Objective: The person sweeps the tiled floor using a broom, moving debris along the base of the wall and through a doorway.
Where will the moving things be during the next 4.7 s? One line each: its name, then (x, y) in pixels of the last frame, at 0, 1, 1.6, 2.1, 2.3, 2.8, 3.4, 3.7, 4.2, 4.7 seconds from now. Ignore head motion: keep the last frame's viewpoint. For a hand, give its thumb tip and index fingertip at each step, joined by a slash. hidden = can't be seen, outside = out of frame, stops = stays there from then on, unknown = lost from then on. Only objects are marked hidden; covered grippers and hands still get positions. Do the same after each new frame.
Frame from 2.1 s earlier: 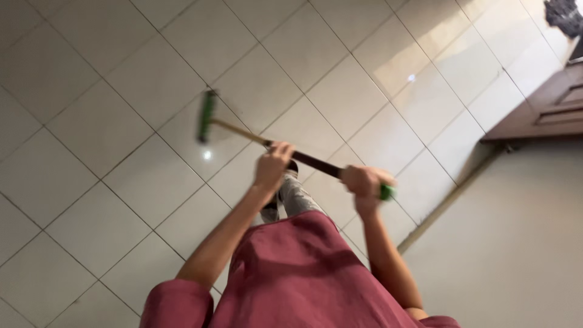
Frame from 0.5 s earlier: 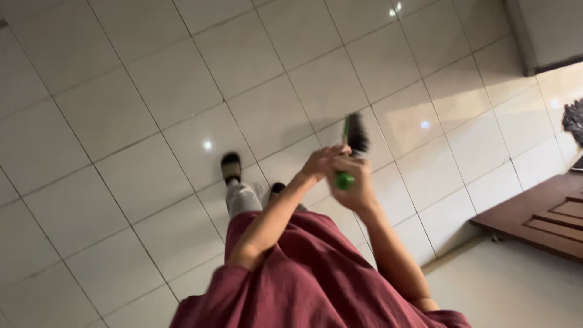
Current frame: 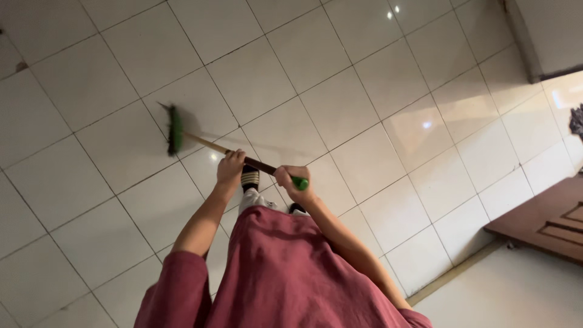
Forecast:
green broom with wooden handle and black bristles: (224, 151) (186, 74) (323, 10) (249, 8) (311, 12) outside outside outside outside outside
left hand: (249, 159)/(250, 152) (219, 105)/(220, 91) (323, 52)/(332, 44) (260, 38)/(260, 39) (323, 49)/(321, 57) outside outside outside outside outside
right hand: (290, 169)/(294, 184) (249, 81)/(251, 99) outside outside outside outside outside outside outside outside

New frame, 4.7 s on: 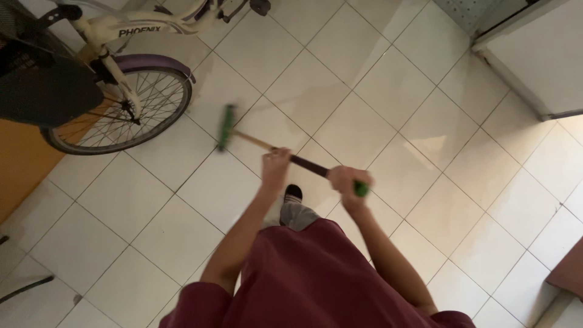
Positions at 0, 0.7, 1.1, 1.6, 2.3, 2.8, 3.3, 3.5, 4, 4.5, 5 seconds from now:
green broom with wooden handle and black bristles: (271, 149) (357, 126) (241, 63) (301, 76) (295, 83) (293, 49) (340, 74) (382, 77) (310, 36) (397, 51) (351, 56)
left hand: (285, 162)/(290, 153) (352, 138)/(358, 133) (252, 96)/(260, 88) (295, 107)/(301, 107) (294, 115)/(303, 110) (293, 81)/(300, 79) (334, 105)/(340, 106) (369, 108)/(375, 107) (309, 73)/(313, 69) (383, 79)/(390, 77) (344, 83)/(350, 81)
right hand: (343, 172)/(343, 191) (381, 131)/(376, 147) (296, 90)/(288, 104) (283, 35)/(283, 54) (280, 66)/(278, 77) (325, 67)/(312, 84) (351, 61)/(350, 72) (386, 54)/(382, 60) (362, 49)/(354, 62) (442, 37)/(430, 55) (392, 48)/(385, 62)

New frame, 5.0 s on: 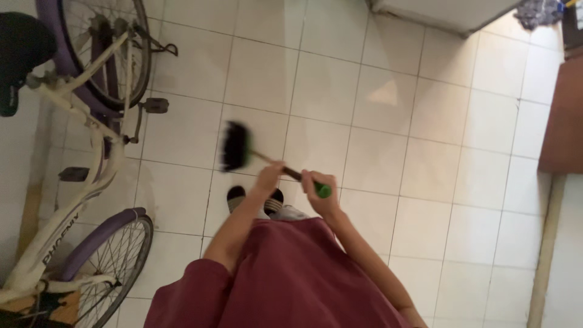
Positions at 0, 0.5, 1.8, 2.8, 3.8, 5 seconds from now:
green broom with wooden handle and black bristles: (271, 163) (289, 117) (227, 40) (278, 17) outside outside
left hand: (280, 168)/(284, 162) (297, 132)/(302, 126) (245, 72)/(249, 66) (286, 54)/(294, 50) outside outside
right hand: (305, 171)/(307, 187) (348, 145)/(339, 169) (248, 31)/(254, 43) outside outside outside

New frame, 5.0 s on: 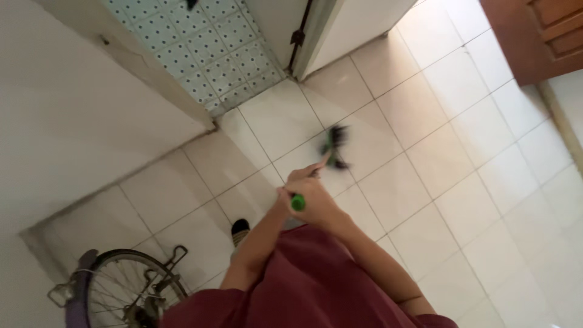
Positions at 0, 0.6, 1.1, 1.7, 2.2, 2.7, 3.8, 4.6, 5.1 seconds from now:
green broom with wooden handle and black bristles: (320, 167) (287, 158) (375, 142) (363, 113) (427, 75) (406, 87) (351, 174) (308, 181) (378, 112)
left hand: (310, 171)/(313, 163) (294, 169)/(295, 163) (361, 154)/(365, 146) (347, 133)/(355, 125) (395, 102)/(403, 96) (382, 109)/(386, 106) (318, 188)/(319, 193) (319, 128)/(321, 133) (344, 92)/(343, 95)
right hand: (283, 193)/(295, 200) (341, 161)/(347, 177) (401, 158)/(410, 171) (398, 115)/(404, 128) (466, 78)/(476, 95) (454, 82)/(452, 96) (313, 189)/(310, 192) (284, 171)/(280, 175) (352, 116)/(351, 118)

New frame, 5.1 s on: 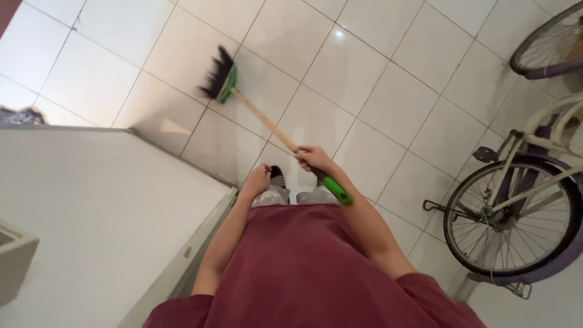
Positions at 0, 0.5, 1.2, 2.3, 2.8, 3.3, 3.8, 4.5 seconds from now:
green broom with wooden handle and black bristles: (274, 129) (389, 107) (308, 47) outside outside outside outside outside
left hand: (270, 171)/(270, 168) (285, 149)/(284, 148) (292, 108)/(291, 107) (229, 38)/(231, 38) (239, 16)/(240, 17) outside outside (242, 14)/(244, 15)
right hand: (296, 156)/(294, 153) (375, 135)/(379, 136) (330, 79)/(326, 75) (284, 18)/(282, 21) (317, 5)/(317, 10) outside outside outside

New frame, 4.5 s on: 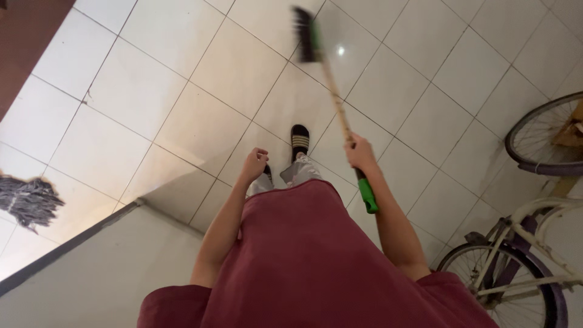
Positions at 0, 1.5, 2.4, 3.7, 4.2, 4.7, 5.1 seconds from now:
green broom with wooden handle and black bristles: (340, 109) (379, 30) outside outside outside outside outside
left hand: (265, 156)/(266, 152) (267, 77)/(269, 77) (213, 21)/(215, 23) outside outside outside outside
right hand: (344, 145)/(343, 134) (370, 57)/(370, 62) outside outside outside outside outside

